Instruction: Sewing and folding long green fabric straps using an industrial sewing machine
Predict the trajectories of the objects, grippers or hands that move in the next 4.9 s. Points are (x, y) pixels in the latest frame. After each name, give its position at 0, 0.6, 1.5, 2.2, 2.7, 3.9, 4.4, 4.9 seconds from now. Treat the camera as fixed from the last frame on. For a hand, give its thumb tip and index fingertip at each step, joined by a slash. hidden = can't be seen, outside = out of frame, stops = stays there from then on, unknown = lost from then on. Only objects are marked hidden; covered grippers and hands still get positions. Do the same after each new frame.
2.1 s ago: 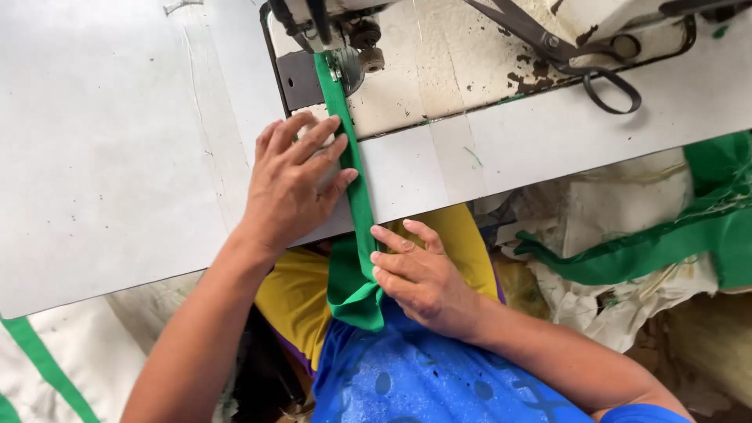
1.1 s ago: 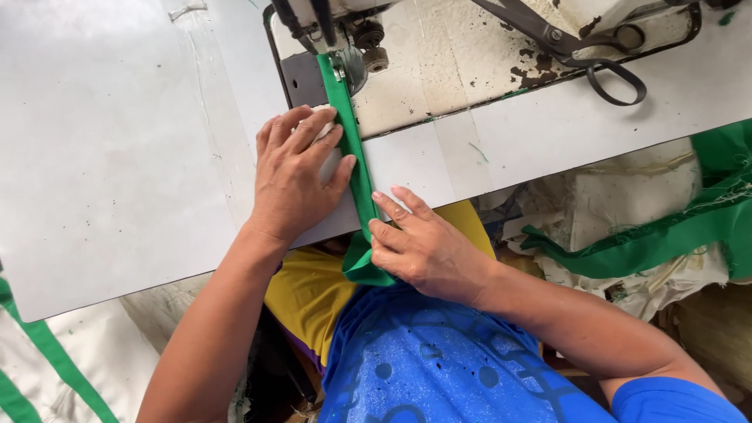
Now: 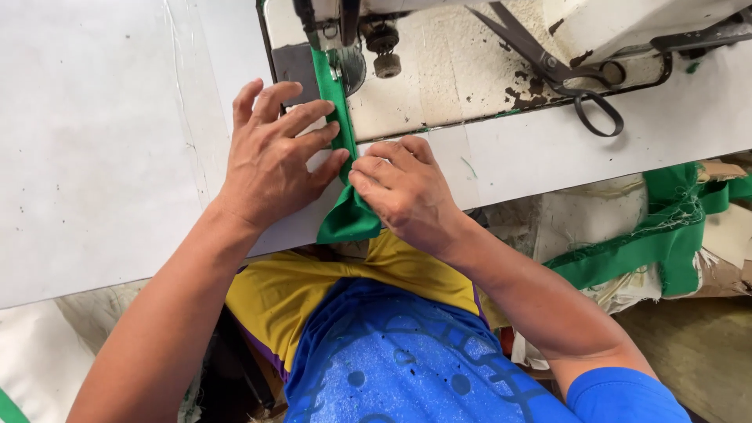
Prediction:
long green fabric strap: (347, 150) (337, 153) (364, 227) (375, 254) (374, 260) (361, 244) (354, 239) (365, 235)
left hand: (347, 144)/(333, 130) (338, 110)/(331, 102) (290, 202)/(281, 183) (404, 352)/(409, 357) (334, 327)/(366, 336) (384, 374)/(374, 392) (390, 385)/(368, 377) (390, 391)/(379, 390)
right hand: (359, 169)/(353, 174) (342, 132)/(343, 130) (381, 338)/(369, 317) (414, 323)/(402, 321) (404, 347)/(409, 342) (392, 377)/(391, 371) (399, 390)/(369, 367) (395, 376)/(381, 356)

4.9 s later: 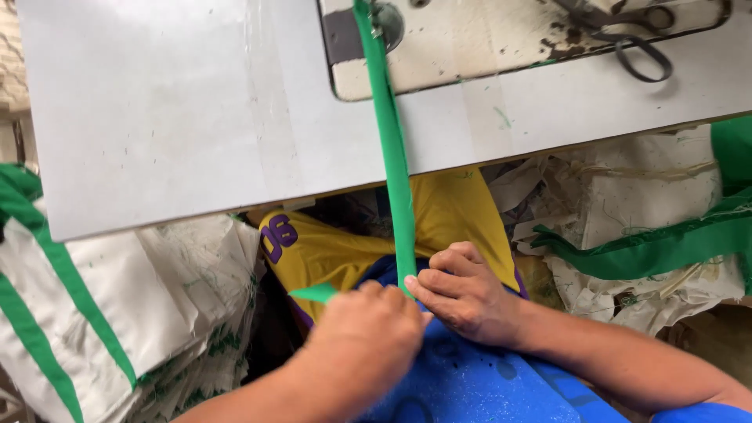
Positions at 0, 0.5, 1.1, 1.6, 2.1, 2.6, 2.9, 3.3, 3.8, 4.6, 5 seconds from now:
long green fabric strap: (396, 170) (399, 144) (401, 143) (403, 142) (400, 146) (394, 141) (400, 169) (404, 174) (402, 179) (394, 176) (397, 191)
left hand: (417, 320)/(407, 321) (415, 215)/(398, 221) (425, 212)/(408, 224) (432, 211)/(415, 221) (419, 212)/(411, 223) (403, 213)/(398, 226) (390, 135)/(378, 143) (405, 125)/(386, 137) (384, 128)/(385, 143) (413, 125)/(390, 142) (419, 135)/(412, 141)
right hand: (420, 296)/(408, 280) (430, 291)/(419, 285) (438, 286)/(433, 284) (444, 285)/(436, 279) (443, 287)/(435, 276) (429, 289)/(415, 281) (422, 290)/(416, 285) (428, 283)/(425, 286) (427, 285)/(424, 285) (424, 301)/(412, 284) (418, 294)/(408, 285)

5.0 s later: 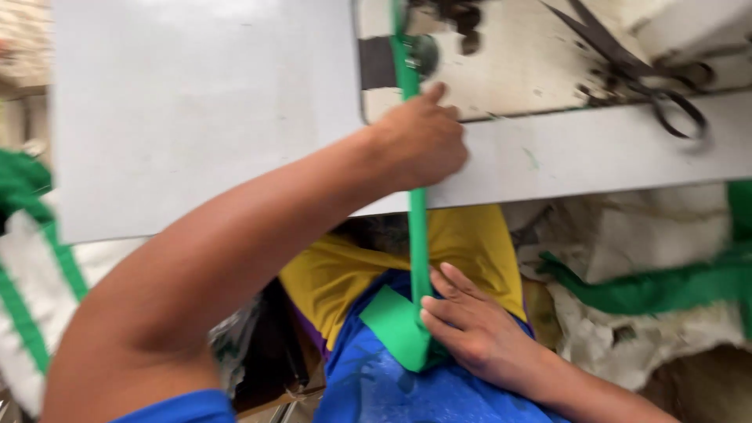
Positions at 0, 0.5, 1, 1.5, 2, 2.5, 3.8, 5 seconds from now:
long green fabric strap: (418, 217) (422, 216) (423, 213) (424, 217) (420, 207) (422, 198) (418, 165) (412, 125)
left hand: (446, 160)/(437, 165) (428, 150)/(416, 169) (416, 127)/(410, 116) (420, 150)/(416, 117) (421, 147)/(415, 112) (423, 162)/(416, 120) (421, 170)/(409, 147) (412, 136)/(402, 114)
right hand: (434, 326)/(424, 315) (436, 321)/(428, 309) (438, 339)/(427, 325) (436, 329)/(432, 316) (431, 306)/(425, 293) (436, 291)/(433, 287) (428, 237)/(422, 235) (422, 164)/(413, 162)

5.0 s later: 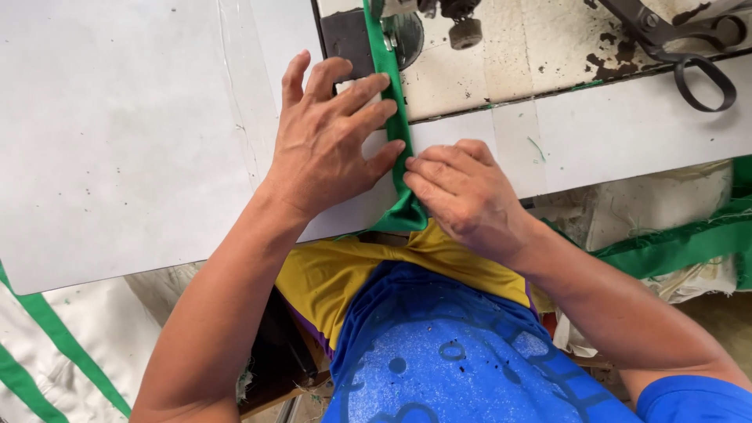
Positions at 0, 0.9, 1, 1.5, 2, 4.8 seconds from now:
long green fabric strap: (399, 129) (390, 118) (390, 112) (372, 120) (397, 153) (403, 144)
left hand: (400, 140)/(386, 115) (387, 124)/(381, 123) (385, 123)/(379, 118) (377, 65)/(371, 54) (403, 253)/(382, 249) (419, 275)/(416, 272)
right hand: (416, 178)/(405, 175) (411, 129)/(396, 131) (407, 127)/(396, 128) (404, 95)/(390, 71) (410, 257)/(402, 262) (437, 286)/(448, 299)

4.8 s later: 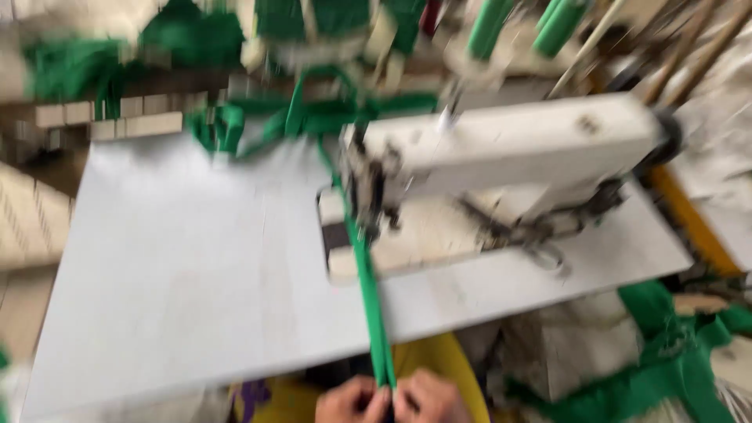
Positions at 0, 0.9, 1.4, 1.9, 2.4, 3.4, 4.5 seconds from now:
long green fabric strap: (368, 288) (363, 287) (360, 284) (362, 281) (365, 278) (377, 324) (375, 301)
left hand: (385, 394)/(383, 393) (381, 402)/(368, 421) (371, 417)/(368, 421) (369, 405)/(376, 409) (362, 338)/(365, 338) (372, 298)/(360, 308) (374, 284)/(361, 261)
right hand: (396, 393)/(407, 408) (389, 397)/(390, 398) (399, 422)/(371, 411) (384, 391)/(374, 379) (382, 386)/(380, 384) (392, 389)/(390, 383) (393, 389)/(390, 384)

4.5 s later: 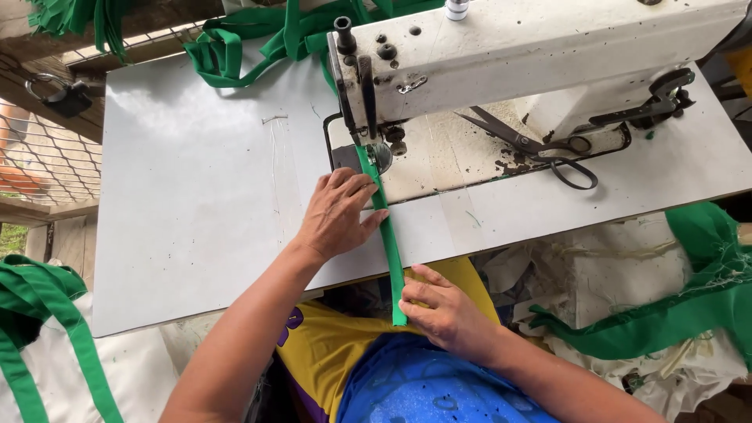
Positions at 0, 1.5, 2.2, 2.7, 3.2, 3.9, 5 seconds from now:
long green fabric strap: (387, 229) (383, 213) (382, 218) (381, 209) stops
left hand: (387, 212)/(374, 190) (385, 221)/(377, 196) (374, 196)/(373, 198) (388, 218)/(381, 198) (382, 214)/(378, 192) (378, 197)/(375, 187) (368, 211)/(377, 187)
right hand: (404, 311)/(402, 306) (404, 308)/(395, 303) (392, 294)/(390, 285) (396, 292)/(394, 285) (391, 274)/(388, 267) (393, 259)/(391, 253) (395, 262)/(384, 252)

